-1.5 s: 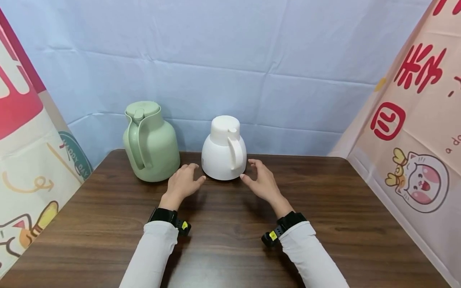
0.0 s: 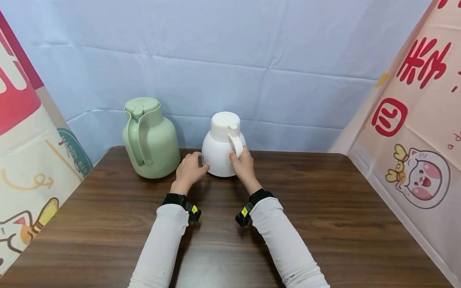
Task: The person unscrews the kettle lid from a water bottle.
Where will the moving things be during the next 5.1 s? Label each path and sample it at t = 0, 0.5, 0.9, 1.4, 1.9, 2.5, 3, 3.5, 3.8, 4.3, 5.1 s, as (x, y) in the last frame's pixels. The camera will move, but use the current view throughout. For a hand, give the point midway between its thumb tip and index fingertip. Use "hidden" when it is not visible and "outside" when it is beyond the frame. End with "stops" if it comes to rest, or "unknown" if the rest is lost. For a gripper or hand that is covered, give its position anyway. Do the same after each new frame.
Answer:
white thermos kettle: (223, 150) (223, 150) (223, 152) (225, 156) (226, 160) (228, 163) (231, 167) (232, 171) (234, 175) (235, 179) (237, 188)
white kettle lid: (225, 120) (225, 120) (226, 122) (228, 126) (229, 129) (231, 131) (233, 134) (234, 138) (236, 142) (238, 145) (240, 153)
left hand: (210, 159) (210, 159) (211, 162) (211, 164) (212, 165) (213, 166) (216, 166) (220, 166) (224, 168) (228, 168) (233, 166)
right hand: (238, 151) (240, 150) (244, 153) (249, 158) (252, 162) (253, 165) (257, 169) (259, 173) (263, 178) (265, 182) (272, 187)

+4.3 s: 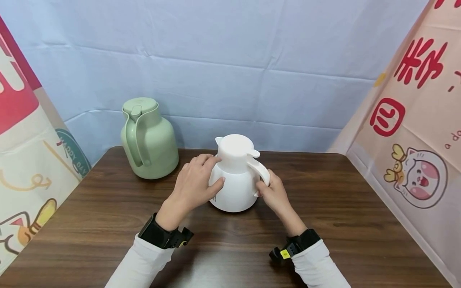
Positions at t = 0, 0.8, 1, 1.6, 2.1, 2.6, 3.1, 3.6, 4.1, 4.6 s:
white thermos kettle: (233, 179) (234, 188) (234, 188) (234, 188) (234, 188) (234, 188) (236, 189) stops
white kettle lid: (236, 146) (238, 153) (238, 153) (238, 154) (239, 153) (238, 153) (240, 154) stops
left hand: (226, 169) (231, 166) (234, 165) (246, 159) (259, 157) (262, 157) (265, 157) stops
right hand: (263, 182) (270, 187) (270, 187) (270, 188) (268, 185) (269, 187) (270, 186) (272, 186) stops

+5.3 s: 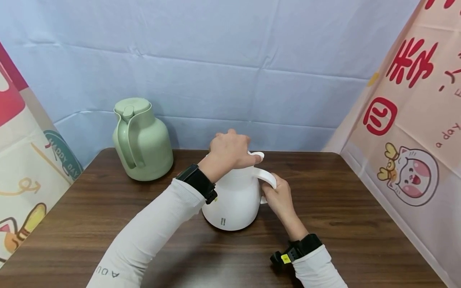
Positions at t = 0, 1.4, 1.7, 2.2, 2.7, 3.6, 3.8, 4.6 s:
left hand: (260, 151) (256, 150) (254, 150) (252, 147) (249, 145) (245, 143) (241, 141) (237, 144)

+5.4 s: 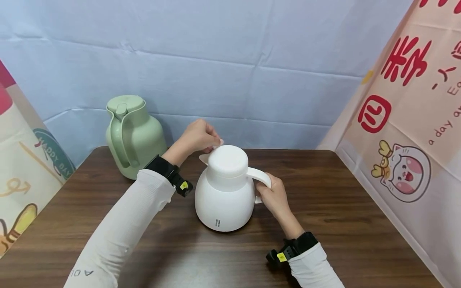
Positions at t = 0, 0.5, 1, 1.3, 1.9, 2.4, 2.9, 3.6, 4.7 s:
left hand: (226, 144) (221, 146) (219, 149) (218, 152) (215, 162) (219, 169) (227, 177) (240, 180) (257, 170)

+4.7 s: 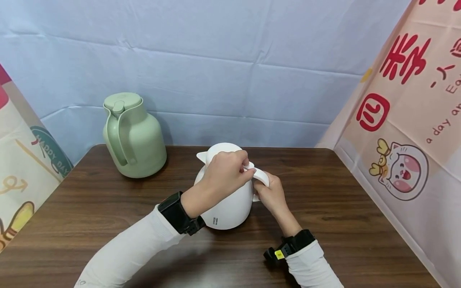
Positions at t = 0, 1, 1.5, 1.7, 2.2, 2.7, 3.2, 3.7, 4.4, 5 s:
left hand: (253, 168) (257, 165) (250, 166) (249, 166) (247, 165) (246, 161) (246, 161) (246, 157) (245, 158) (237, 157)

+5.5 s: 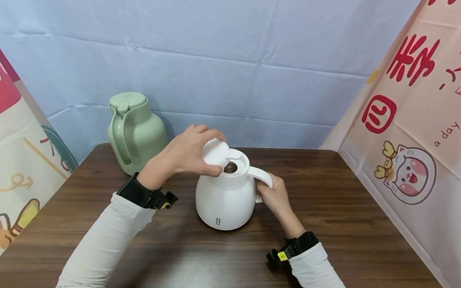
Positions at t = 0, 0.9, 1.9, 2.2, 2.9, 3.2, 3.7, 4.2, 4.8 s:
white kettle lid: (210, 153) (188, 156) (171, 175) (167, 180) (162, 195) (162, 208) (162, 213) (169, 214) (169, 208)
left hand: (227, 156) (206, 159) (188, 175) (185, 180) (183, 195) (181, 202) (177, 206) (176, 204) (167, 203)

